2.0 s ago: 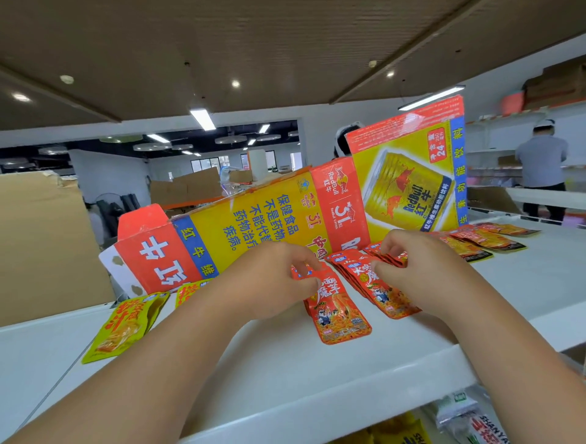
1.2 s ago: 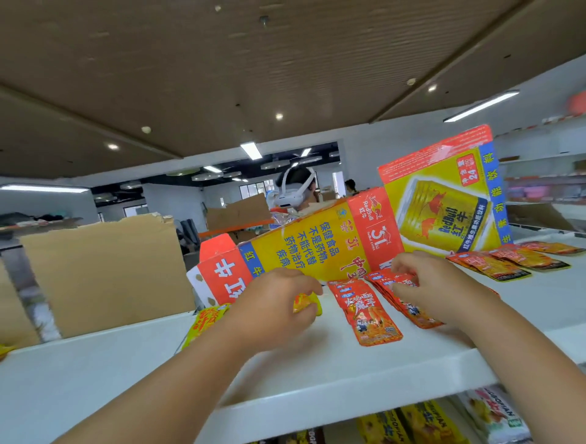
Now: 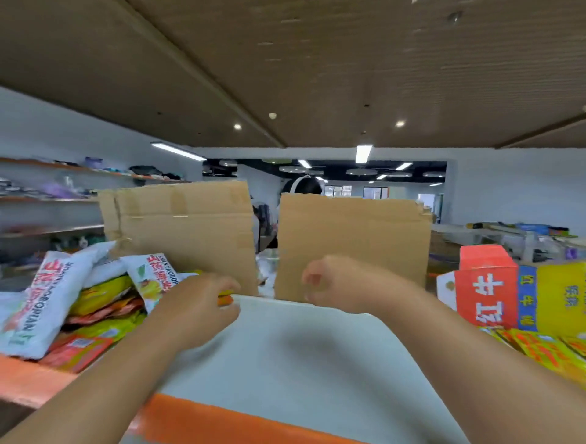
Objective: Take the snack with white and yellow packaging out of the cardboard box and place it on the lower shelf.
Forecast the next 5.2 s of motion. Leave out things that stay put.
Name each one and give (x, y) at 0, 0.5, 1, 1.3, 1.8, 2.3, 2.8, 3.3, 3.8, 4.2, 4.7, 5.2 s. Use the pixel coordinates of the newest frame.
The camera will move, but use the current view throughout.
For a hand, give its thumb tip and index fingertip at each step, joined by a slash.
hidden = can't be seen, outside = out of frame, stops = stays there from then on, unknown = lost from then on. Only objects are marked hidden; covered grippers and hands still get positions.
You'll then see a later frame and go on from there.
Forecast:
white yam chip bag: (154, 277) (154, 277) (144, 275) (151, 278) (155, 279) (228, 288) (288, 351) (287, 354) (278, 338) (292, 333) (287, 331) (297, 346)
yellow yam chip bag: (205, 286) (205, 286) (198, 285) (204, 284) (216, 275) (291, 272) (382, 348) (378, 352) (388, 348) (390, 347) (387, 346) (375, 350)
left hand: (240, 305)/(240, 300) (206, 329)/(204, 321) (183, 300)/(181, 295) (186, 309)/(183, 297) (182, 303)/(196, 284) (226, 254)/(231, 256) (333, 283)/(334, 269) (297, 308)/(289, 311) (310, 330)/(305, 305) (279, 307)/(320, 298) (298, 312)/(310, 279) (310, 334)/(318, 302)
right hand: (311, 293)/(307, 289) (206, 301)/(227, 300) (198, 304)/(174, 305) (206, 306)/(200, 288) (226, 284)/(218, 281) (306, 234)/(293, 239) (355, 275)/(345, 274) (345, 322)/(345, 318) (353, 320)/(362, 301) (355, 339)/(367, 306) (356, 336)/(362, 305) (344, 339)/(344, 305)

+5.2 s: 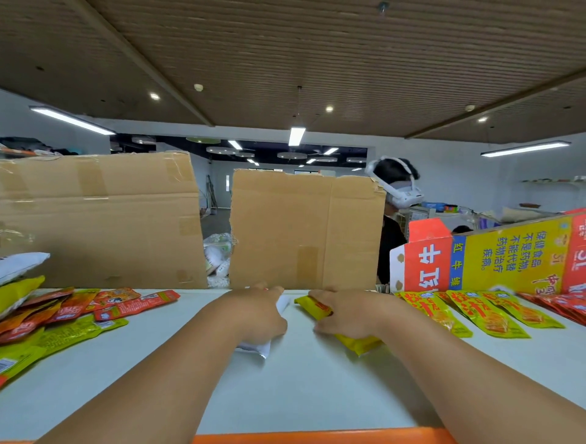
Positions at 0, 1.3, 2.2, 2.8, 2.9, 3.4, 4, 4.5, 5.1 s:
white yam chip bag: (266, 337) outside outside outside outside outside outside outside outside
yellow yam chip bag: (341, 327) outside outside outside outside (533, 431) (564, 439) stops
left hand: (279, 323)/(281, 287) outside outside outside outside outside outside outside outside
right hand: (315, 322)/(310, 287) outside outside outside outside (534, 433)/(525, 405) (571, 420)/(565, 397) outside outside

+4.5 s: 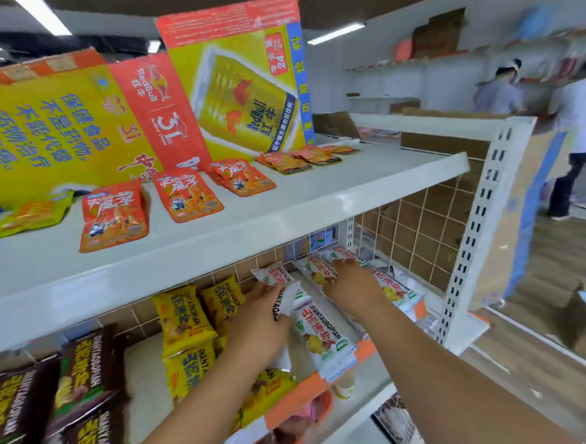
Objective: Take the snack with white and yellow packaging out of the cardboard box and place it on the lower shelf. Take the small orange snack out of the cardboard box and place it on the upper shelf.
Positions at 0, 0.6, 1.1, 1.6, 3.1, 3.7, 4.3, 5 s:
white yam chip bag: (286, 309) (358, 275) (350, 258) (332, 248) (344, 250) (351, 265) hidden hidden
left hand: (283, 312)/(283, 279) (348, 284)/(339, 263) (347, 271)/(330, 253) (329, 250)/(312, 240) (348, 268)/(323, 251) (281, 339)/(240, 312) unknown
right hand: (325, 286)/(331, 267) (364, 278)/(358, 258) (362, 273)/(358, 261) (368, 290)/(360, 266) (371, 291)/(361, 265) (298, 350)/(277, 326) unknown

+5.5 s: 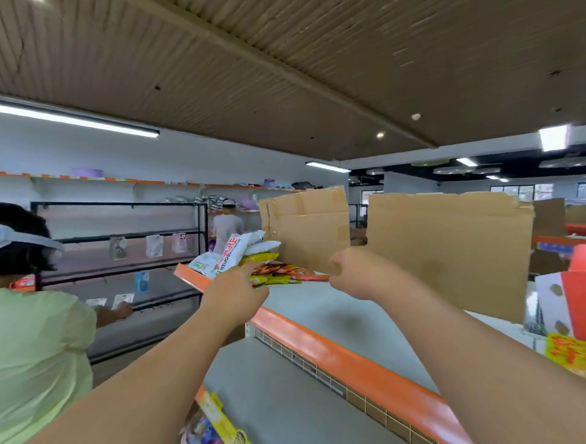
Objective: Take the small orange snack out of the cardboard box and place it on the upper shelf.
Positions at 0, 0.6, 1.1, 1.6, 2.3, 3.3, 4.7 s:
small orange snack packet: hidden hidden hidden (286, 292) (282, 286) (292, 293) outside
small orange snack packet: (311, 276) (311, 276) (307, 276) (306, 278) (332, 284) (365, 280) hidden
left hand: (263, 284)/(264, 264) (246, 284)/(250, 282) (261, 251)/(267, 252) (269, 276)/(274, 271) (281, 293)/(283, 286) (296, 297)/(301, 284) outside
right hand: (334, 276)/(334, 269) (307, 266)/(311, 272) (305, 272)/(310, 270) (319, 278)/(320, 284) (331, 269)/(333, 273) (346, 278)/(354, 274) unknown

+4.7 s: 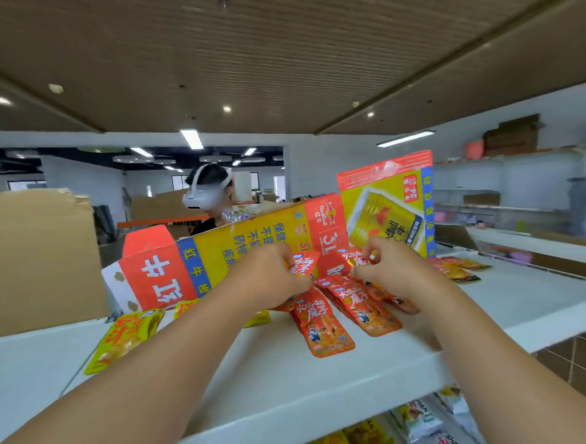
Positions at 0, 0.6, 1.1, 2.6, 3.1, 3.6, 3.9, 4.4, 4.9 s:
small orange snack packet: (300, 269) (320, 277) (325, 277) (329, 272) (362, 275) (359, 302) (358, 300) (359, 301) (368, 310)
small orange snack packet: (364, 270) (396, 280) (404, 289) hidden hidden (377, 277) (377, 277) (377, 277) hidden
left hand: (309, 277)/(293, 266) (325, 287)/(312, 271) (328, 288)/(315, 270) (329, 278)/(326, 260) (328, 282)/(337, 263) (317, 285)/(322, 274) (317, 286)/(322, 276) (317, 288)/(322, 278) (323, 294)/(330, 278)
right hand: (352, 268)/(365, 262) (391, 281)/(400, 272) (394, 294)/(402, 282) (337, 271)/(339, 275) (358, 294)/(368, 282) (364, 317)/(384, 320) (362, 317)/(383, 322) (348, 309)/(378, 309) (346, 277)/(358, 254)

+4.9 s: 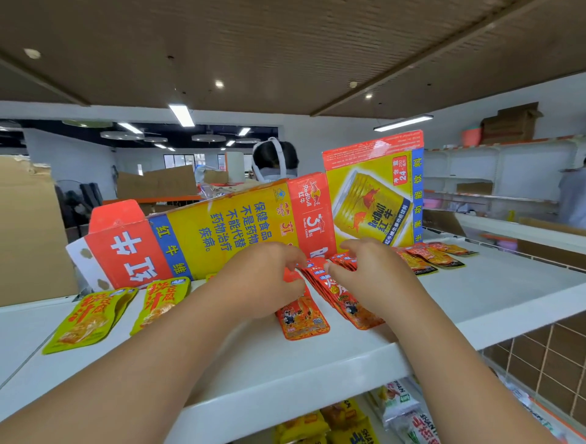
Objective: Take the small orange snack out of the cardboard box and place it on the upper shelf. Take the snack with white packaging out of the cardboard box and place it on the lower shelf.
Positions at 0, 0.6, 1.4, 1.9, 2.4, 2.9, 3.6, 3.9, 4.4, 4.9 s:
small orange snack packet: (342, 293) (356, 274) hidden hidden hidden hidden hidden hidden hidden hidden
left hand: (300, 276)/(308, 259) (115, 254)/(123, 228) unknown
right hand: (324, 259)/(339, 236) (125, 234)/(142, 213) outside unknown

